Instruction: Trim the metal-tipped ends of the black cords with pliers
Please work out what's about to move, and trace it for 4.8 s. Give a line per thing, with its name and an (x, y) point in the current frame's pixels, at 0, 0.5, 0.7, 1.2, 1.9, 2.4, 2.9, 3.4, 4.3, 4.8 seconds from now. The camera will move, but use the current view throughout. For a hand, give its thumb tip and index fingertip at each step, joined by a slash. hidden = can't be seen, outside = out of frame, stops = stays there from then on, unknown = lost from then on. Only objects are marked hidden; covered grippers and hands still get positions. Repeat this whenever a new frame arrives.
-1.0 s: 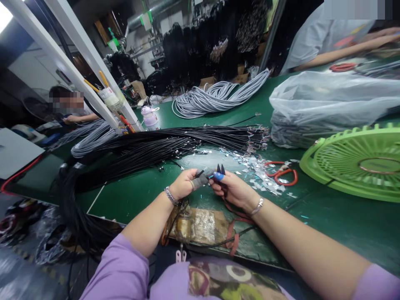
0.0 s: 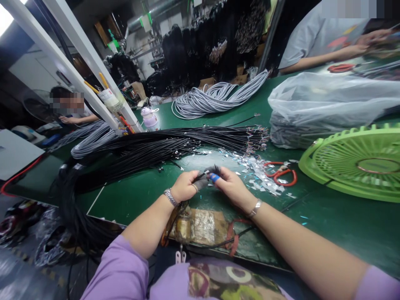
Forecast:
black cord with stripped end: (201, 176) (194, 170) (193, 170) (194, 170) (194, 170) (185, 164) (194, 169) (195, 169) stops
left hand: (212, 183)/(205, 185) (207, 171)/(200, 176) (208, 170)/(199, 176) (209, 172)/(200, 176) (209, 173)/(200, 175) (198, 163)/(192, 169) (206, 171)/(198, 175) (206, 173)/(199, 176) (202, 174)/(197, 177) (204, 174)/(200, 175)

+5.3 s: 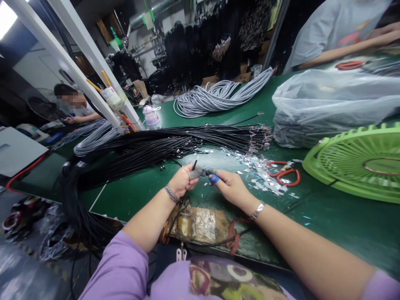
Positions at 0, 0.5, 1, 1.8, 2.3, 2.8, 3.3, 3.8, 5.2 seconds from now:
small black cutting pliers: (214, 176) (219, 175) (218, 175) (218, 176) (216, 176) (220, 175) (222, 172) (219, 175) (222, 172)
black cord with stripped end: (194, 167) (198, 169) (199, 171) (200, 172) (201, 173) (199, 170) (198, 170) (201, 172) (198, 169)
left hand: (206, 170)/(200, 173) (209, 173)/(204, 176) (211, 177)/(208, 179) (212, 180)/(205, 179) (210, 181)/(206, 181) (210, 176)/(202, 177) (209, 176)/(203, 177) (213, 179)/(205, 180) (209, 175)/(204, 176)
right hand: (210, 176)/(212, 185) (212, 169)/(213, 175) (213, 173)/(212, 177) (204, 181)/(210, 177) (207, 175)/(210, 179) (209, 174)/(213, 176) (210, 169)/(213, 175) (205, 174)/(211, 175) (212, 170)/(215, 178)

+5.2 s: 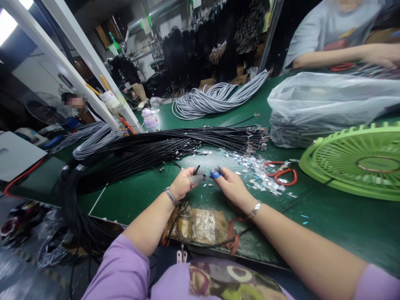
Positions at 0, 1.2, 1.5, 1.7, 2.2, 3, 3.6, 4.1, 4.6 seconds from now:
right hand: (210, 171)/(214, 179) (203, 176)/(213, 182) (209, 177)/(215, 180) (213, 181)/(211, 182) (211, 182)/(210, 182) (220, 179)/(221, 182) (209, 174)/(210, 176) (208, 176)/(209, 177) (207, 178)/(208, 173)

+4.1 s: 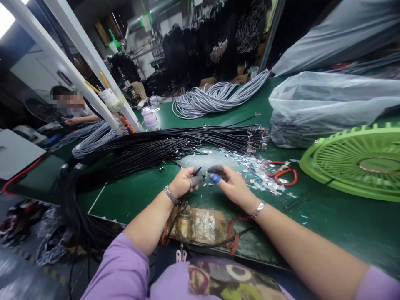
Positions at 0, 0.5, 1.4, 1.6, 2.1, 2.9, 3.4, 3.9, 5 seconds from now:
small black cutting pliers: (221, 176) (221, 178) (221, 178) (219, 178) (218, 180) (221, 174) (219, 178) (221, 174) (244, 164)
right hand: (208, 175)/(209, 176) (207, 178)/(208, 172) (206, 176)/(214, 183) (206, 177)/(215, 184) (213, 181)/(211, 183) (212, 174)/(214, 178) (214, 179)/(212, 179) (213, 176)/(213, 177) (223, 162)/(228, 165)

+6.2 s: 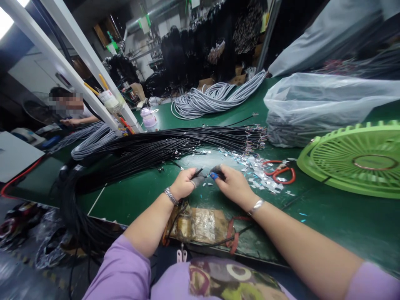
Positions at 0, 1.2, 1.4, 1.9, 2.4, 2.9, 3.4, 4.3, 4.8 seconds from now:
small black cutting pliers: (219, 173) (218, 176) (219, 177) (229, 169) (220, 176) (219, 176) (219, 174) (222, 174) (227, 170)
right hand: (213, 175)/(214, 177) (209, 177)/(214, 180) (208, 180)/(212, 184) (215, 167)/(219, 168) (206, 179)/(206, 166) (205, 183)/(206, 170) (208, 172)/(210, 166) (210, 173)/(210, 163) (212, 169)/(212, 161)

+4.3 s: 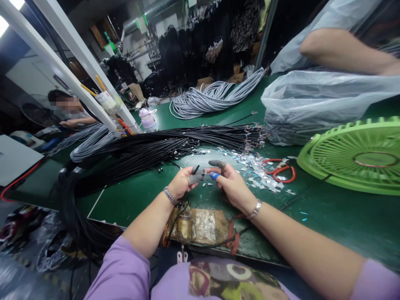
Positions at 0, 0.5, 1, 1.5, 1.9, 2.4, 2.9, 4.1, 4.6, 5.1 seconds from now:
small black cutting pliers: (221, 174) (226, 170) (219, 178) (222, 180) (211, 191) hidden hidden hidden hidden hidden
black cord with stripped end: (196, 170) (196, 170) (198, 173) (193, 177) (161, 221) (153, 283) (164, 283) (172, 281) (156, 275) (153, 229)
pink clothespin: (182, 258) (182, 258) (182, 258) (182, 258) (182, 258) (182, 258) (184, 264) (183, 270) (181, 275) (181, 275)
left hand: (205, 174)/(201, 177) (207, 175)/(201, 178) (207, 179)/(201, 182) (203, 187)/(198, 186) (173, 231)/(169, 225) (169, 293)/(166, 282) (177, 298)/(175, 283) outside/(182, 287) (160, 290)/(170, 281) (151, 235)/(165, 238)
right hand: (209, 173)/(210, 163) (212, 169)/(211, 161) (206, 181)/(210, 184) (208, 187)/(209, 187) (202, 198)/(197, 191) (209, 287)/(219, 282) (182, 268)/(192, 273) (187, 254)/(193, 267) outside (222, 236)/(212, 216)

